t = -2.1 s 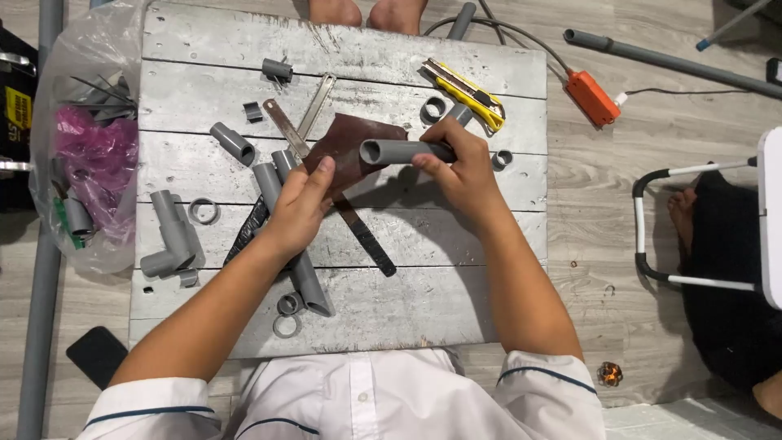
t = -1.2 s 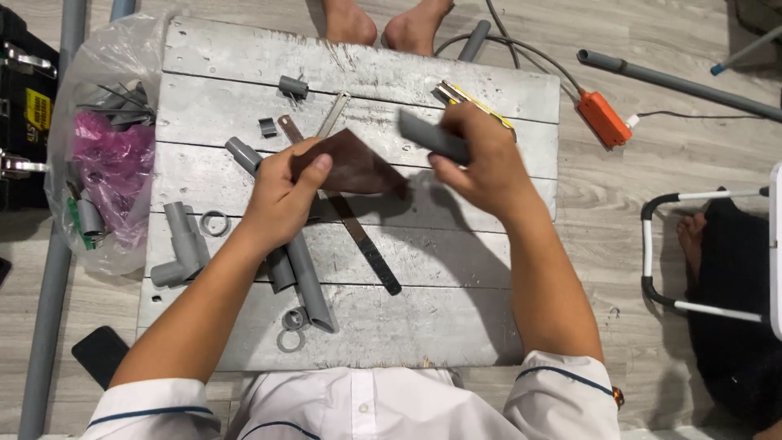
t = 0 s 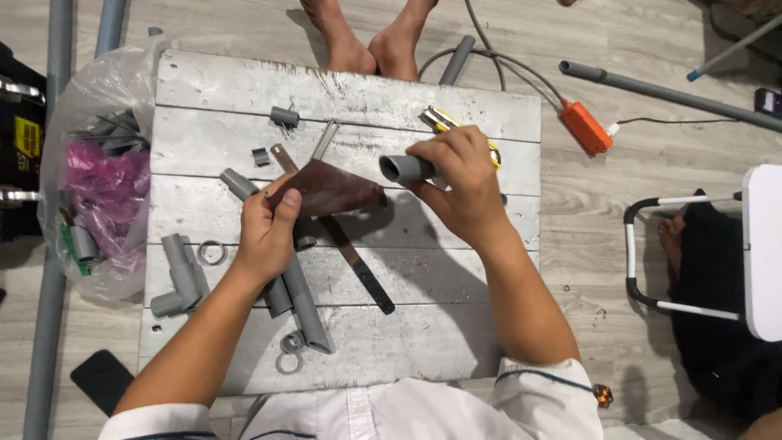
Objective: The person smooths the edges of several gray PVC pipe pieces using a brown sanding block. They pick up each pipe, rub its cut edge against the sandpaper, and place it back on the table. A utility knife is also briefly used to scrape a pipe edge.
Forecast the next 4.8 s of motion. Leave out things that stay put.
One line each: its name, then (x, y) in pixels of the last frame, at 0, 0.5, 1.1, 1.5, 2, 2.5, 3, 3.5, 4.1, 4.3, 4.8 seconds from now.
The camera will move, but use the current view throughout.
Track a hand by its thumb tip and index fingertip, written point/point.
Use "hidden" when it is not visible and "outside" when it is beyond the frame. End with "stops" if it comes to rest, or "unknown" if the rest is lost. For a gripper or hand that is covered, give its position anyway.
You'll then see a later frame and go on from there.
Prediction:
brown sandpaper sheet: (328, 189) (326, 190) (322, 191) (176, 190) (169, 211) (226, 162) (354, 173) (351, 171) (346, 165) (344, 172) (359, 177)
short gray PVC pipe with angled end: (412, 169) (431, 185) (424, 182) (551, 196) (549, 204) (502, 169) (386, 185) (380, 180) (355, 192) (358, 192) (365, 200)
left hand: (292, 188)/(323, 188) (289, 190)/(319, 191) (284, 190)/(311, 188) (125, 203)/(142, 189) (126, 228)/(148, 203) (193, 184)/(193, 153) (335, 203)/(346, 213) (329, 199)/(348, 213) (316, 191)/(341, 199) (317, 197)/(341, 201) (333, 198)/(356, 199)
right hand: (402, 175)/(410, 151) (401, 199)/(415, 170) (392, 203)/(419, 171) (531, 196)/(540, 199) (528, 203)/(533, 207) (497, 186)/(497, 163) (381, 195)/(378, 167) (379, 192)/(375, 164) (359, 200)/(356, 175) (363, 202)/(357, 177) (372, 202)/(383, 195)

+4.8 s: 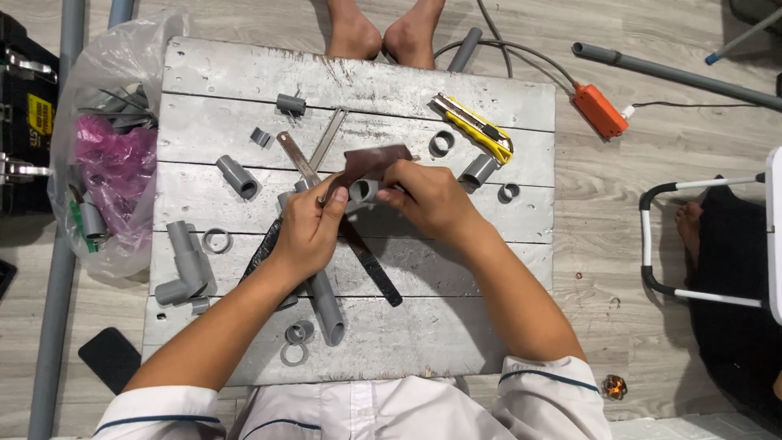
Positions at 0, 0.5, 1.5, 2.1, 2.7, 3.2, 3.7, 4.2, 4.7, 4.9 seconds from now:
brown sandpaper sheet: (364, 166) (377, 164) (354, 164) (344, 153) (346, 132) (356, 134) (411, 126) (388, 124) (306, 159) (312, 165)
short gray PVC pipe with angled end: (370, 191) (371, 203) (378, 180) (407, 146) (397, 185) (386, 184) (384, 181) (396, 157) (375, 193) (372, 179)
left hand: (337, 188)/(360, 189) (345, 198)/(363, 183) (327, 185)/(345, 206) (323, 180)/(343, 158) (352, 195)/(370, 158) (348, 191)/(355, 158) (365, 201)/(350, 193) (370, 217)/(373, 195) (324, 173)/(325, 156) (321, 180)/(335, 165)
right hand: (376, 192)/(388, 185) (359, 217)/(382, 188) (366, 197)/(389, 171) (393, 156)/(405, 129) (374, 188)/(377, 165) (370, 191)/(378, 167) (371, 194)/(375, 168) (383, 180)/(397, 137) (346, 217)/(362, 177) (368, 194)/(377, 171)

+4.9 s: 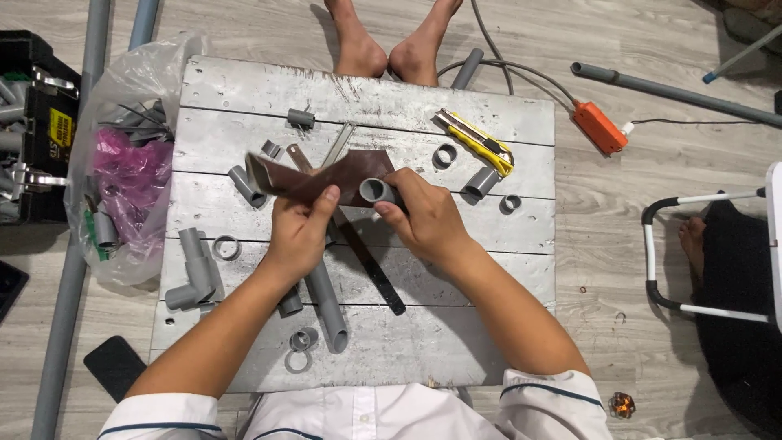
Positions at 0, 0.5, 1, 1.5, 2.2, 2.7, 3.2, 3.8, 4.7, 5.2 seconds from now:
brown sandpaper sheet: (324, 178) (331, 185) (330, 184) (325, 193) (343, 194) (360, 191) (367, 190) (368, 196) (364, 205) (347, 182)
short gray PVC pipe with angled end: (380, 192) (382, 189) (377, 190) (380, 182) (382, 184) (391, 185) (396, 193) (399, 202) (416, 237) (386, 204)
left hand: (332, 192)/(346, 179) (341, 199)/(347, 221) (344, 196)/(338, 240) (344, 199)/(354, 191) (351, 207)/(361, 178) (357, 209)/(372, 186) (359, 214)/(375, 188) (365, 212)/(378, 186) (361, 216)/(381, 194) (349, 194)/(364, 174)

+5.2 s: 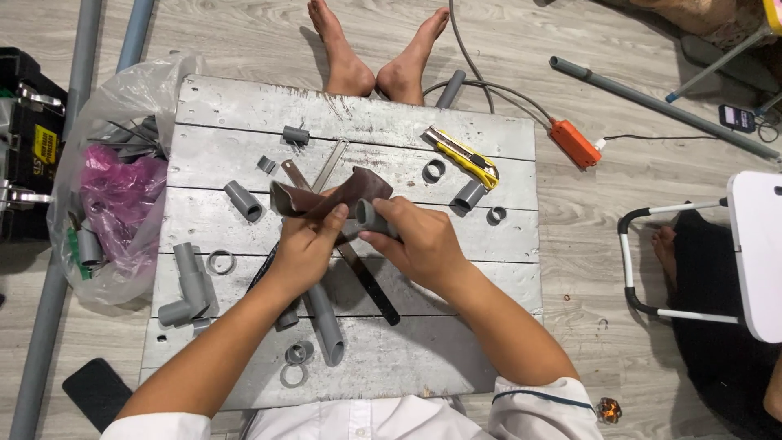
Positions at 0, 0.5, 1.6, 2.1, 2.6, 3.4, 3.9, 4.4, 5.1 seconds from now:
brown sandpaper sheet: (337, 199) (330, 197) (341, 221) (375, 237) (371, 246) (371, 234) (362, 226) (328, 189) (330, 203)
short gray PVC pipe with angled end: (376, 219) (379, 205) (387, 226) (407, 226) (412, 230) (416, 236) (398, 236) (409, 195) (379, 208)
left hand: (340, 210)/(353, 191) (328, 223)/(345, 225) (350, 226)/(363, 220) (369, 238)/(385, 226) (372, 239)/(390, 230) (370, 231)/(386, 219) (366, 233)/(378, 213) (317, 204)/(331, 200) (369, 231)/(365, 200)
right hand: (361, 230)/(371, 204) (371, 217)/(376, 194) (386, 229)/(380, 150) (387, 238)/(367, 172) (395, 229)/(384, 209) (398, 219)/(381, 154) (387, 218)/(375, 167) (390, 202)/(404, 173) (379, 214)/(382, 193)

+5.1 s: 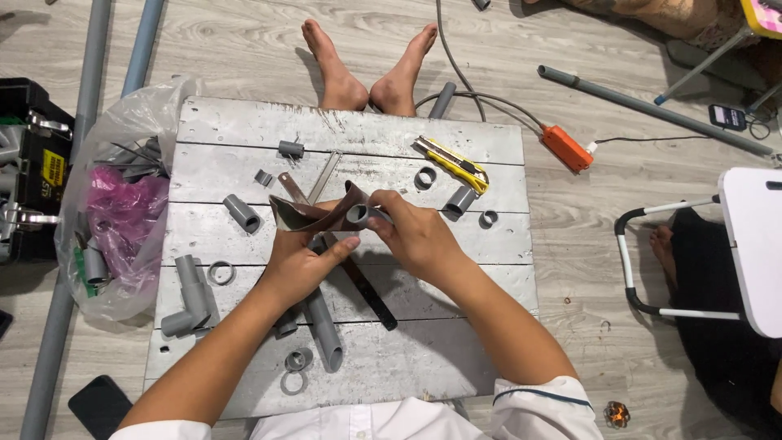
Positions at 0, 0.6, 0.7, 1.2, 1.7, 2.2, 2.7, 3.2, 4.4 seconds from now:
brown sandpaper sheet: (323, 213) (355, 236) (349, 238) (340, 226) (316, 211) (305, 208) (306, 200) (313, 206) (322, 206)
short gray PVC pipe with angled end: (369, 216) (385, 241) (383, 239) (384, 219) (370, 227) (365, 213) (360, 208) (366, 215) (357, 226)
left hand: (360, 239)/(357, 210) (362, 245)/(369, 221) (359, 243)/(367, 222) (354, 234)/(362, 212) (355, 237)/(348, 213) (334, 211)/(334, 199) (325, 206)/(337, 187) (321, 200)/(334, 245) (333, 200)/(326, 254)
right hand: (370, 222)/(372, 203) (372, 232)/(383, 223) (363, 252)/(381, 220) (378, 230)/(378, 210) (367, 246)/(369, 215) (366, 226)/(377, 205) (367, 225)/(375, 201) (372, 229)/(380, 210) (359, 239)/(368, 218)

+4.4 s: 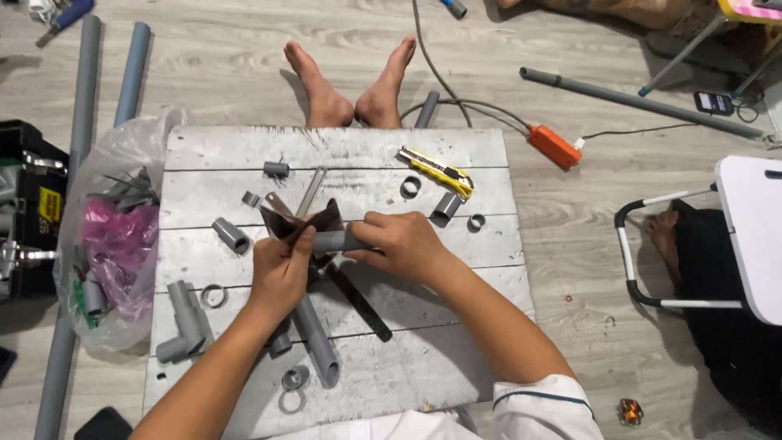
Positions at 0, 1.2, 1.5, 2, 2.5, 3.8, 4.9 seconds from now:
brown sandpaper sheet: (302, 224) (318, 248) (322, 244) (318, 239) (329, 244) (325, 238) (325, 228)
short gray PVC pipe with angled end: (342, 241) (371, 249) (365, 248) (375, 240) (370, 252) (364, 250) (367, 244)
left hand: (311, 217)/(310, 271) (349, 260)/(353, 269) (335, 247)/(348, 268) (336, 239)/(347, 270) (341, 245)/(355, 277) (320, 248)/(333, 279) (324, 244)/(326, 281)
right hand: (345, 253)/(353, 233) (373, 261)/(382, 240) (366, 262)/(375, 237) (379, 247)/(391, 223) (374, 265)/(384, 241) (367, 261)/(378, 235) (372, 257)/(384, 232)

